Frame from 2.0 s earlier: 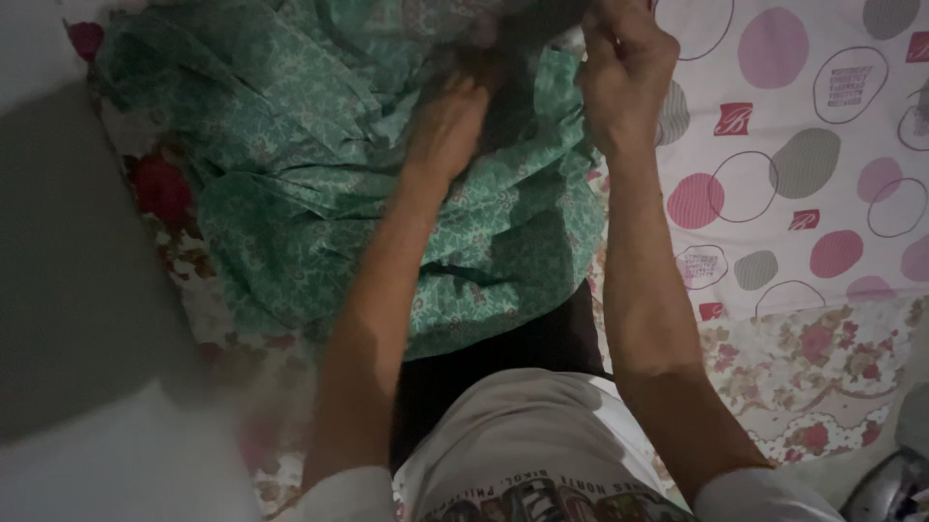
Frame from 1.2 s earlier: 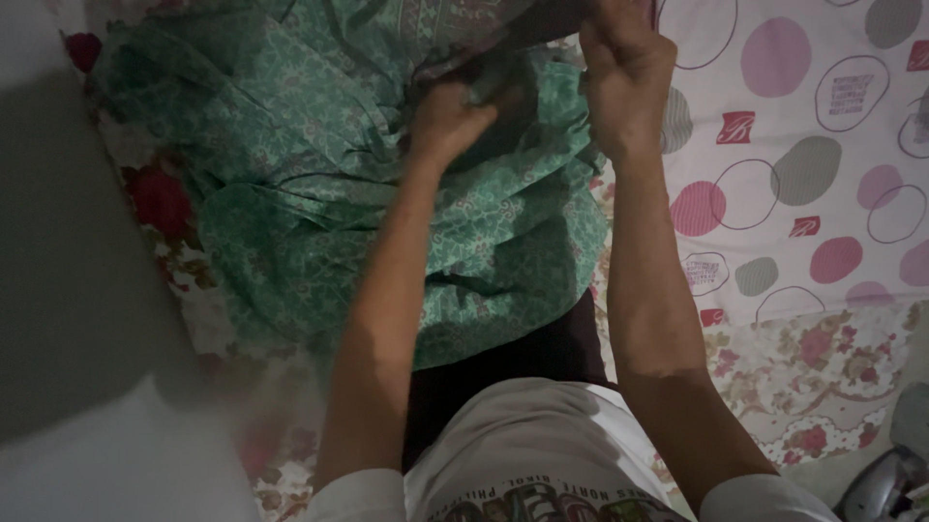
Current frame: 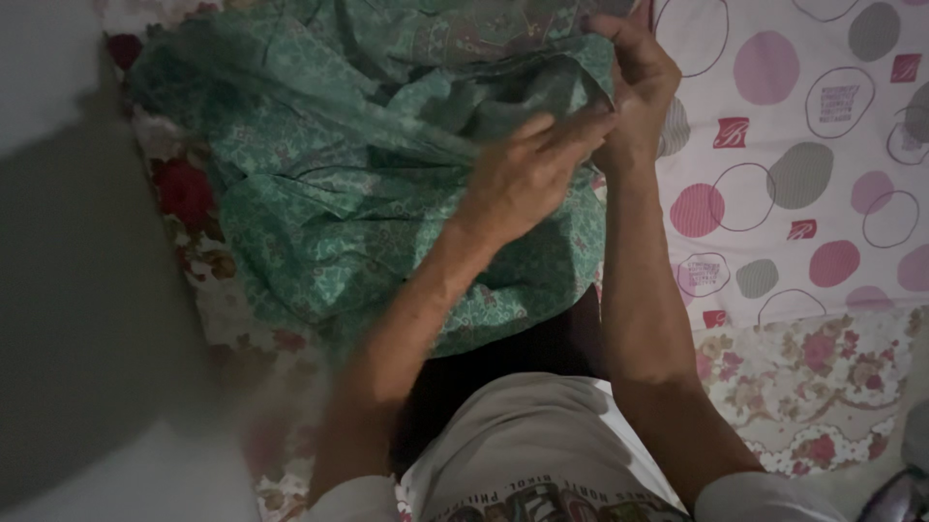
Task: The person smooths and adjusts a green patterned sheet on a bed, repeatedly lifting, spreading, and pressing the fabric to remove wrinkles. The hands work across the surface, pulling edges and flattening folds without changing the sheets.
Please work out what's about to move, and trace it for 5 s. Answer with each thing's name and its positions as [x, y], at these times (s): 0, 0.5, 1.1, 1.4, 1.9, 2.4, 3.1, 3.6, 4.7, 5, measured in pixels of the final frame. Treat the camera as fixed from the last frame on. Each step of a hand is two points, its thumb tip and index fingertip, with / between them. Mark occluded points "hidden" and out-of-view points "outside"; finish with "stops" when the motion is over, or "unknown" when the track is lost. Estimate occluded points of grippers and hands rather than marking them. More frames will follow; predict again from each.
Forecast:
green patterned sheet: [377, 181] [383, 176] [377, 176] [378, 176] [441, 190] [362, 175] [364, 179] [376, 173] [356, 189] [351, 195]
left hand: [588, 149]/[610, 115] [584, 104]/[557, 73] [570, 44]/[578, 21] [570, 38]/[567, 8] [584, 45]/[582, 35] outside [600, 106]/[562, 83] [547, 33]/outside outside outside
right hand: [596, 41]/[593, 24] [597, 44]/[590, 21] [578, 58]/[578, 25] [575, 56]/[582, 29] [568, 67]/[583, 68] outside/[632, 0] outside [575, 66]/[602, 10] [577, 24]/[587, 13] [568, 30]/[586, 19]

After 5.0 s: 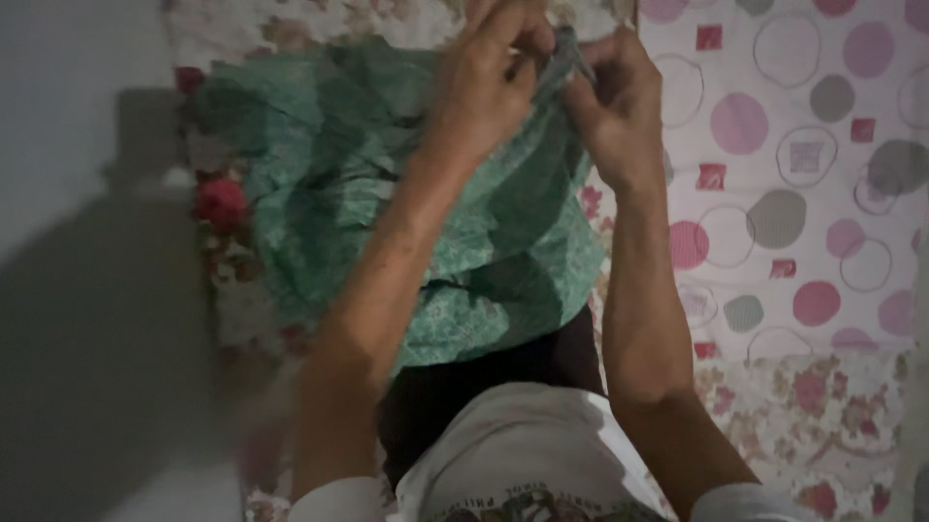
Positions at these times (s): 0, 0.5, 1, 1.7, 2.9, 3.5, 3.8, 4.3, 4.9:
green patterned sheet: [377, 196] [381, 208] [378, 213] [453, 215] [491, 204] [500, 194] [476, 205] [470, 217] [448, 194]
left hand: [530, 45]/[539, 26] [533, 80]/[536, 53] [528, 68]/[529, 35] [560, 76]/[528, 74] [510, 75]/[493, 89] [525, 132]/[489, 115] [480, 153]/[440, 149] [532, 163]/[524, 140] [329, 106]/[306, 101]
right hand: [564, 71]/[579, 63] [573, 69]/[582, 49] [551, 65]/[557, 52] [580, 67]/[581, 57] [595, 70]/[603, 41] outside/[683, 23] outside/[644, 15] outside/[631, 24] [669, 1]/[665, 24]

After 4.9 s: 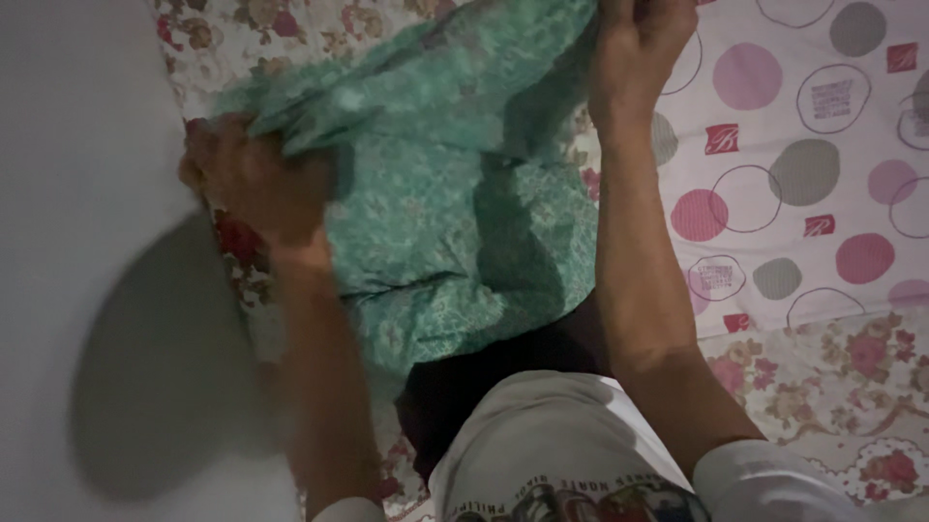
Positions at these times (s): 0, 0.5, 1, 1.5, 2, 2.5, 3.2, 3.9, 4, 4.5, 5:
green patterned sheet: [428, 203] [415, 203] [424, 128] [426, 44] [377, 62] [390, 70] [404, 80] [385, 43] [383, 47] [391, 48] [410, 49]
left hand: [307, 137]/[286, 136] [314, 112]/[318, 100] outside outside outside outside outside outside outside outside outside

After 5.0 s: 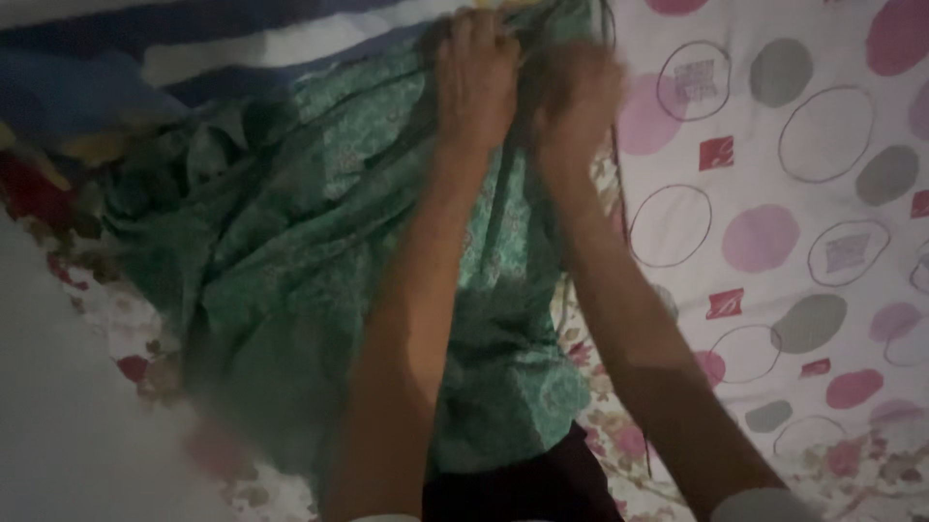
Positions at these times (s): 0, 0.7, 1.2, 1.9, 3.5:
green patterned sheet: [363, 254] [385, 289] [365, 281] [360, 288] [368, 290]
left hand: [502, 61]/[506, 44] [383, 219]/[371, 210] [228, 143]/[200, 135] [189, 157]/[197, 161] unknown
right hand: [545, 69]/[571, 36] [452, 98]/[492, 36] [376, 151]/[350, 89] [367, 146]/[323, 94] [366, 175]/[331, 137]

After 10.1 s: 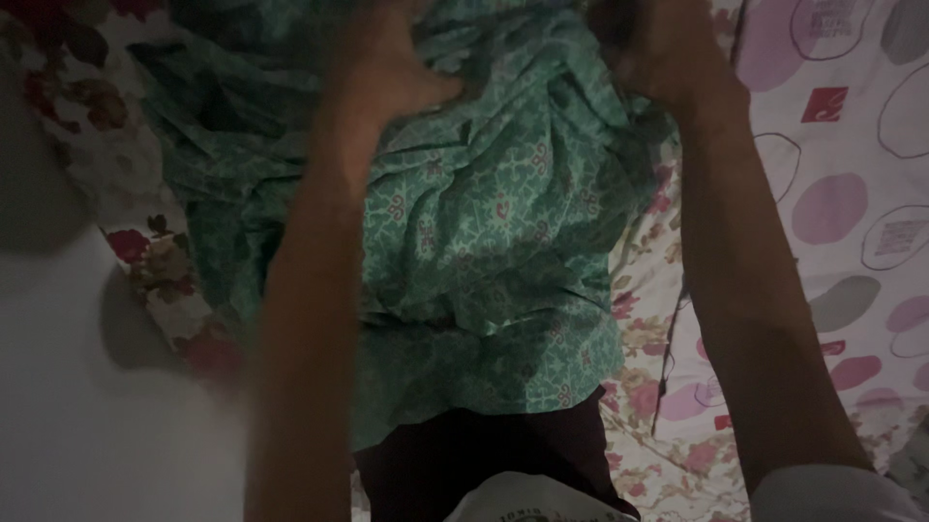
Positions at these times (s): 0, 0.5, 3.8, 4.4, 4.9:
green patterned sheet: [414, 210] [416, 207] [413, 153] [400, 153] [413, 154]
left hand: [455, 80]/[435, 9] outside outside unknown
right hand: [612, 32]/[619, 24] [574, 68]/[574, 16] outside outside outside

